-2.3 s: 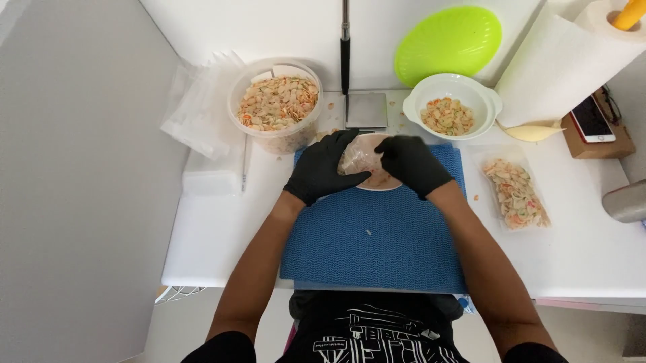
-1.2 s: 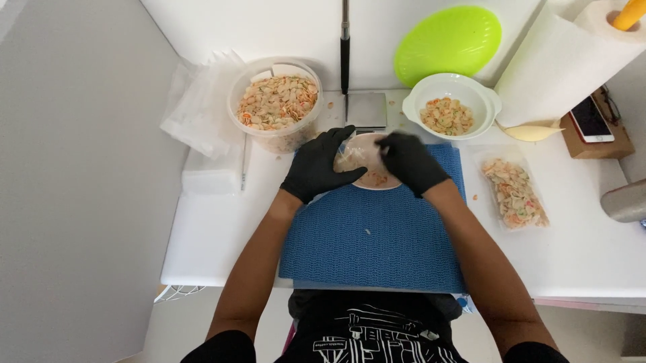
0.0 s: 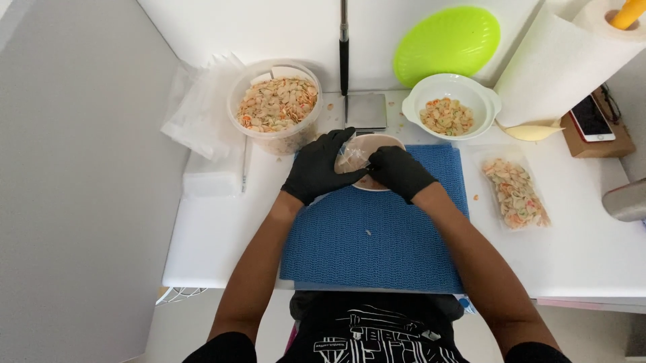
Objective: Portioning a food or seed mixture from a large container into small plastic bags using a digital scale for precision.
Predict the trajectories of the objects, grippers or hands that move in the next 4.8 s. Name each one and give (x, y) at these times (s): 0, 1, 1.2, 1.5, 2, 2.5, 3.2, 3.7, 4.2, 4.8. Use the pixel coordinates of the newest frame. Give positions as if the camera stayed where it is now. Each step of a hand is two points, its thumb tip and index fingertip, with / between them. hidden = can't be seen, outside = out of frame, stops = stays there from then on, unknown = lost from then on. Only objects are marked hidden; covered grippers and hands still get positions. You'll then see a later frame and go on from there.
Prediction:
small clear plastic bag: (349, 158) (349, 156) (348, 157) (349, 156) (347, 155) (338, 157) (319, 152) (328, 154) (338, 159) (323, 153)
left hand: (364, 173)/(351, 127) (363, 171)/(351, 127) (364, 173)/(350, 129) (362, 171)/(351, 127) (361, 168)/(349, 125) (356, 164)/(344, 118) (334, 150)/(315, 104) (349, 158)/(332, 112) (360, 168)/(344, 119) (341, 155)/(319, 109)
right hand: (371, 171)/(372, 169) (377, 164)/(373, 160) (381, 146)/(381, 142) (375, 145)/(373, 136) (368, 169)/(367, 165) (387, 139)/(393, 130) (390, 157)/(396, 140) (381, 170)/(374, 168) (366, 144)/(361, 132) (394, 158)/(409, 147)

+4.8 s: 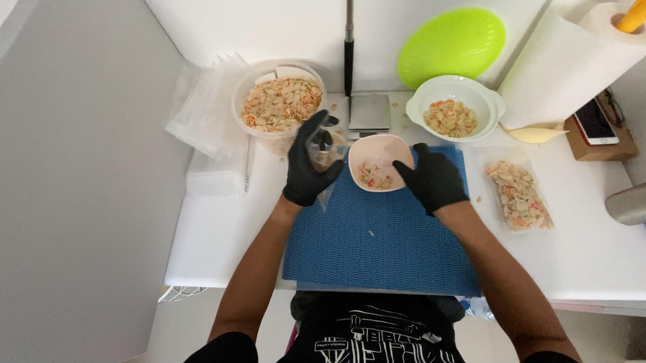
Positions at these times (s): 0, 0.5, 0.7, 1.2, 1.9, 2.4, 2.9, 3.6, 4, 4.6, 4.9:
small pink bowl: (381, 162) (383, 159) (385, 161) (418, 41) (400, 42) (396, 46) (435, 38) (376, 80) (370, 94) stops
small clear plastic bag: (327, 156) (325, 159) (331, 158) (363, 138) (378, 132) (378, 130) (373, 131) (326, 140) stops
left hand: (345, 158)/(324, 112) (334, 151)/(315, 110) (343, 156)/(325, 112) (377, 113)/(373, 82) (385, 110)/(375, 79) (380, 105)/(379, 82) (380, 109)/(382, 79) (328, 147)/(320, 102) (329, 145)/(323, 102) (327, 145)/(319, 101) (327, 145)/(316, 101)
right hand: (397, 162)/(412, 152) (410, 156)/(413, 146) (411, 157)/(417, 143) (464, 31)/(470, 2) (442, 36)/(447, 21) (440, 48)/(447, 32) (475, 32)/(483, 20) (405, 85)/(408, 62) (396, 93)/(400, 72) (357, 148)/(359, 133) (358, 152)/(358, 133)

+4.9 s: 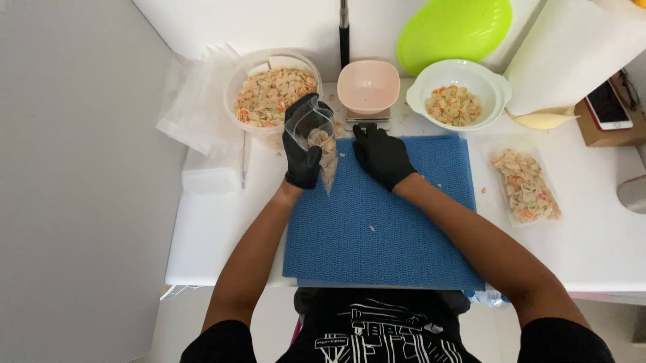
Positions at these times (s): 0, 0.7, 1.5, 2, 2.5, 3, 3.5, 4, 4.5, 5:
small clear plastic bag: (320, 140) (321, 139) (363, 155) (380, 150) (374, 151) (372, 155) (378, 154) (462, 152) (563, 187) (544, 184)
left hand: (321, 143)/(310, 97) (318, 141)/(309, 96) (355, 134)/(338, 92) (355, 125)/(356, 119) (356, 130)/(356, 127) (368, 139)/(369, 130) (371, 143)/(373, 131) (373, 142)/(385, 143) (380, 150)/(390, 149) (391, 161)/(394, 153)
right hand: (356, 146)/(356, 127) (356, 151)/(351, 124) (365, 164)/(375, 132) (405, 128)/(404, 121) (409, 126)/(406, 123) (391, 137)/(390, 128) (396, 139)/(393, 132) (497, 129)/(492, 114) (571, 150)/(561, 145) (538, 141)/(554, 152)

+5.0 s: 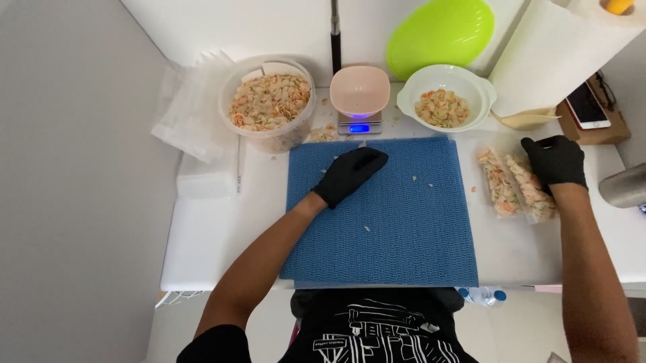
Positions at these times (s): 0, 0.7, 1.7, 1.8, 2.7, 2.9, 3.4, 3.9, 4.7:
small clear plastic bag: (531, 184) (547, 181) stops
handful of dried food mixture: hidden hidden (278, 85) (278, 83) (281, 77) (280, 72) (353, 56) (360, 99) (360, 99)
left hand: (383, 163)/(386, 156) (294, 115)/(275, 80) (282, 102)/(283, 84) (283, 100)/(283, 82) (289, 92)/(284, 73) (288, 88)/(284, 69) (355, 74)/(356, 54) (361, 103)/(373, 67) (303, 97)/(288, 73)
right hand: (523, 142)/(538, 152) (317, 216)/(334, 215) (312, 212)/(326, 212) stops

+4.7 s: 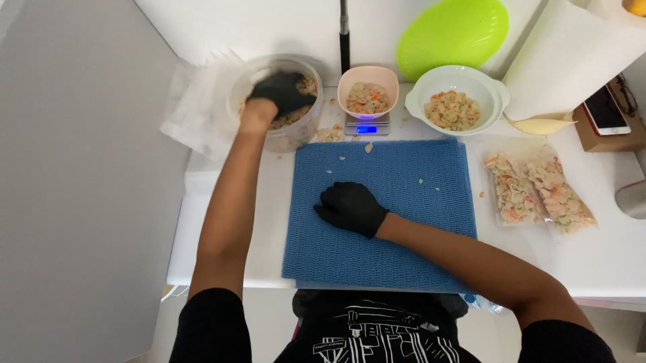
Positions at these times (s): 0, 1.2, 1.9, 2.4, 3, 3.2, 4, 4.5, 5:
handful of dried food mixture: hidden (295, 80) (292, 76) (328, 35) (371, 87) hidden hidden hidden hidden
left hand: (312, 96)/(298, 72) (297, 93)/(293, 66) (296, 87)/(291, 65) (331, 49)/(329, 28) (368, 89)/(376, 66) (364, 67)/(373, 67) (294, 83)/(290, 69) (295, 115)/(293, 91) (288, 86)/(278, 71)

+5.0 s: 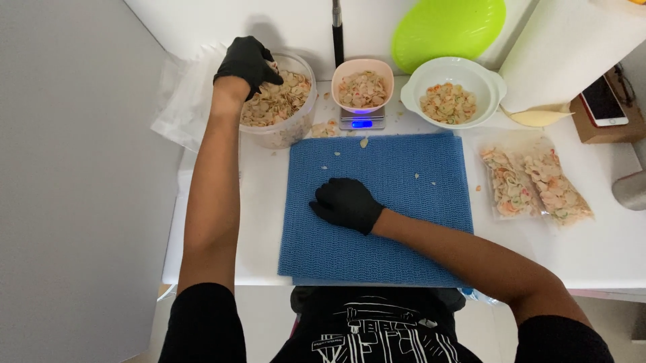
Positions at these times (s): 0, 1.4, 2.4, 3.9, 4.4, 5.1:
left hand: (280, 79)/(269, 64) (299, 57)/(295, 46) (456, 101)/(467, 89) (411, 53)/(414, 42) (366, 71)/(363, 63) (366, 72)/(360, 59)

